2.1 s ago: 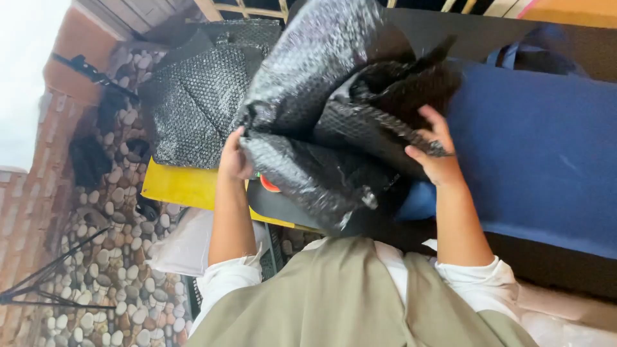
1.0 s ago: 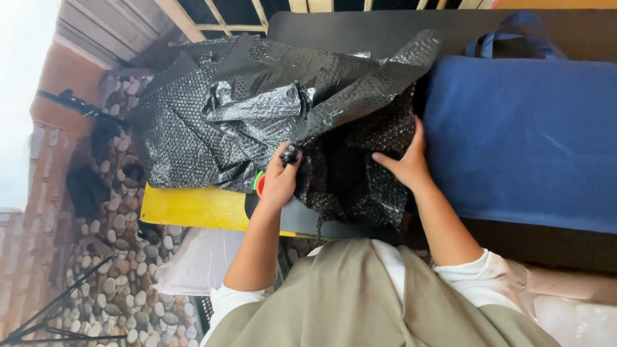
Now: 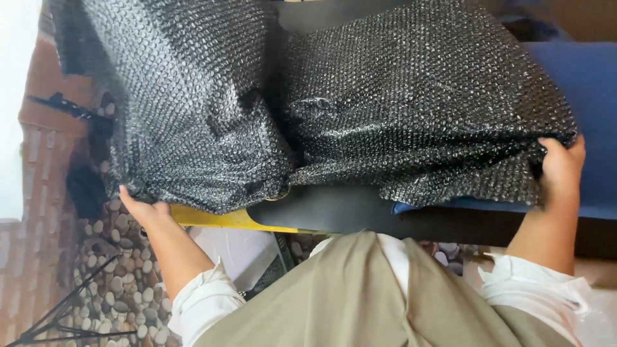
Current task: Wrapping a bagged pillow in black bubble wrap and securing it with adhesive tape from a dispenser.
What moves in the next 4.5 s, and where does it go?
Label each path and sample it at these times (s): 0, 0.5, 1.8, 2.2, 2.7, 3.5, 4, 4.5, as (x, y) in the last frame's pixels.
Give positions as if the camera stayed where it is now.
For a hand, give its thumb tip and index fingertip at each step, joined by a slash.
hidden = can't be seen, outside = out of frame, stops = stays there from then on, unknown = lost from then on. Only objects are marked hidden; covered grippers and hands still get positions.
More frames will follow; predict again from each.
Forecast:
large black bubble wrap sheet: (308, 111) (337, 124) (554, 144) (552, 138) (466, 139) (375, 102) (389, 113) (388, 126)
left hand: (123, 185)/(135, 179) (370, 193)/(353, 162) outside/(613, 200) (388, 167)/(358, 165) (292, 199)/(275, 191) (144, 110)/(107, 99) (349, 191)/(345, 178) (295, 185)/(297, 181)
right hand: (543, 140)/(561, 125) (493, 146)/(508, 142) outside (603, 192)/outside (508, 182)/(511, 161) (498, 162)/(510, 143) (442, 191)/(455, 150) (468, 208)/(454, 190)

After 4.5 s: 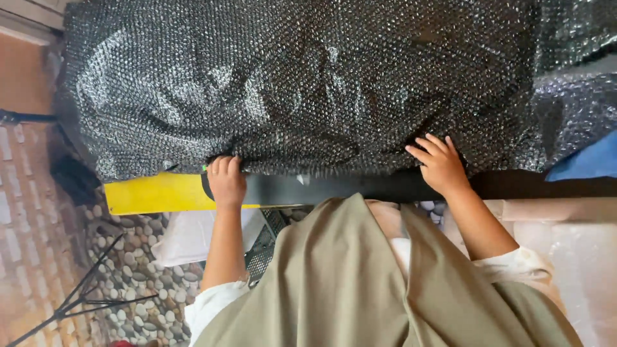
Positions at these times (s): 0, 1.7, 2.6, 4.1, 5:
large black bubble wrap sheet: (323, 87) (368, 78) (407, 76) (381, 73) (597, 71)
pillow in blue fabric bag: (590, 162) outside hidden outside (361, 66)
left hand: (237, 165)/(238, 160) (350, 112)/(342, 95) (536, 181)/(539, 141) (527, 113)/(492, 87) (279, 132)/(238, 120)
right hand: (424, 163)/(408, 147) (605, 122)/outside unknown

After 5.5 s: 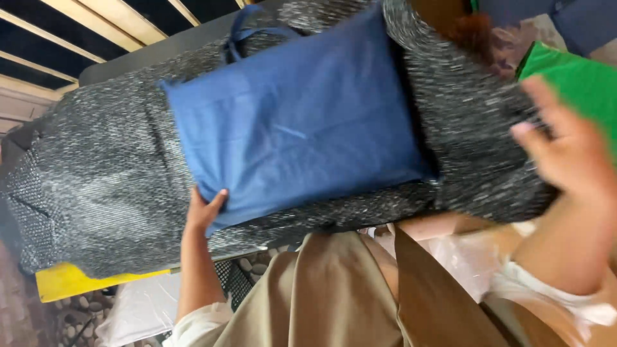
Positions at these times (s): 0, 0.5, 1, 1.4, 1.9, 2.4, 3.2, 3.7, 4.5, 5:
large black bubble wrap sheet: (318, 207) (174, 192) (118, 186) (118, 186) (118, 186) (118, 186) (154, 180) (100, 203) (178, 191) (191, 176)
pillow in blue fabric bag: (299, 120) (364, 107) (358, 102) (280, 140) (292, 138) (294, 134) (307, 125) stops
left hand: (225, 191)/(196, 183) (273, 172)/(247, 160) (241, 168)/(220, 150) (179, 195)/(161, 180) (173, 201)/(161, 182) (173, 194)/(163, 181) (132, 238)/(118, 234) (105, 252)/(92, 230) (268, 237)/(265, 223) (160, 100)/(156, 113)

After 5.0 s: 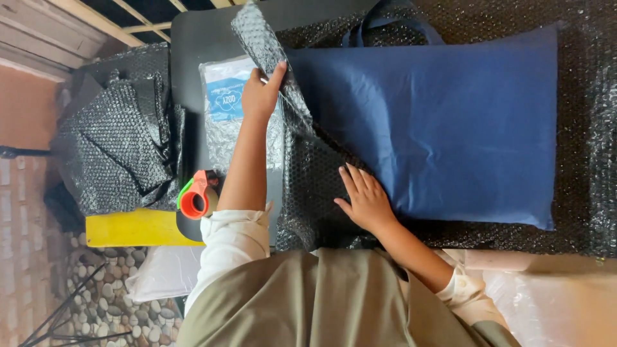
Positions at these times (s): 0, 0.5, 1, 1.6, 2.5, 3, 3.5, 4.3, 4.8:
large black bubble wrap sheet: (308, 159) (330, 114) (332, 108) (328, 163) (328, 144) (328, 144) (328, 144) outside outside
left hand: (287, 69)/(270, 81) (335, 18)/(325, 20) (323, 165)/(315, 135) (288, 230)/(282, 220) (330, 212)/(301, 179) (341, 211)/(312, 175) (353, 189)/(353, 170) (399, 201)/(369, 157) (404, 200)/(374, 157)
right hand: (335, 201)/(341, 170) (336, 195)/(341, 163) (344, 206)/(343, 171) (356, 216)/(349, 181) (403, 213)/(380, 184) (401, 213)/(382, 175) (537, 154)/(549, 142) outside outside

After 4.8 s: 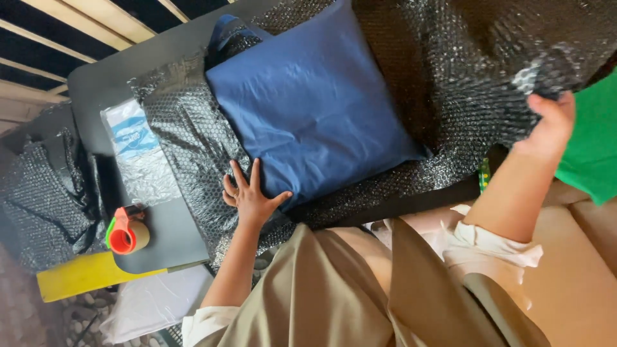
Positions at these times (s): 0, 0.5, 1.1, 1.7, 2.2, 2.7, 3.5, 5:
large black bubble wrap sheet: (448, 96) (297, 140) (265, 160) (257, 173) (269, 169) (270, 139) (277, 115) (280, 136)
left hand: (290, 193)/(257, 161) (240, 174)/(236, 156) (226, 175)/(228, 178) (225, 185)/(221, 179) (247, 180)/(244, 165) (264, 189)/(245, 155) (265, 190)/(220, 157) (168, 202)/(143, 190)
right hand: (525, 107)/(536, 77) (306, 230)/(305, 226) (295, 255)/(292, 240) (291, 259)/(294, 253) (300, 242)/(301, 239) (319, 133)/(321, 117) outside (240, 226)/(227, 188)

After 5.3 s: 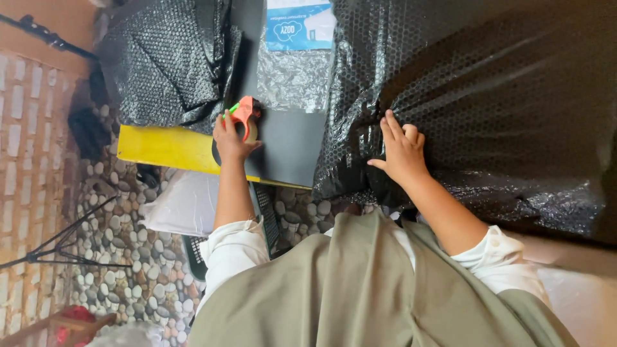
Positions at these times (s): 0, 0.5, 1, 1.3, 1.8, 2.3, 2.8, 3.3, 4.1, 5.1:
orange tape dispenser with tape roll: (242, 120) (321, 118) (418, 127) (424, 129) (422, 132) (426, 132) (433, 127) (429, 127) (441, 145) (450, 185)
left hand: (261, 144)/(224, 111) (330, 149)/(309, 113) (415, 159)/(406, 106) (418, 160)/(408, 105) (420, 168)/(411, 108) (429, 164)/(412, 110) (429, 159)/(416, 107) (429, 159)/(413, 111) (429, 165)/(413, 169) (427, 214)/(418, 204)
right hand: (372, 164)/(385, 121) (370, 158)/(376, 132) (388, 195)/(384, 178) (441, 122)/(450, 98) (439, 115)/(442, 106) (445, 115)/(447, 114) (465, 113)/(470, 94) (457, 109)/(460, 106) (479, 146)/(490, 143) (532, 117)/(554, 123)

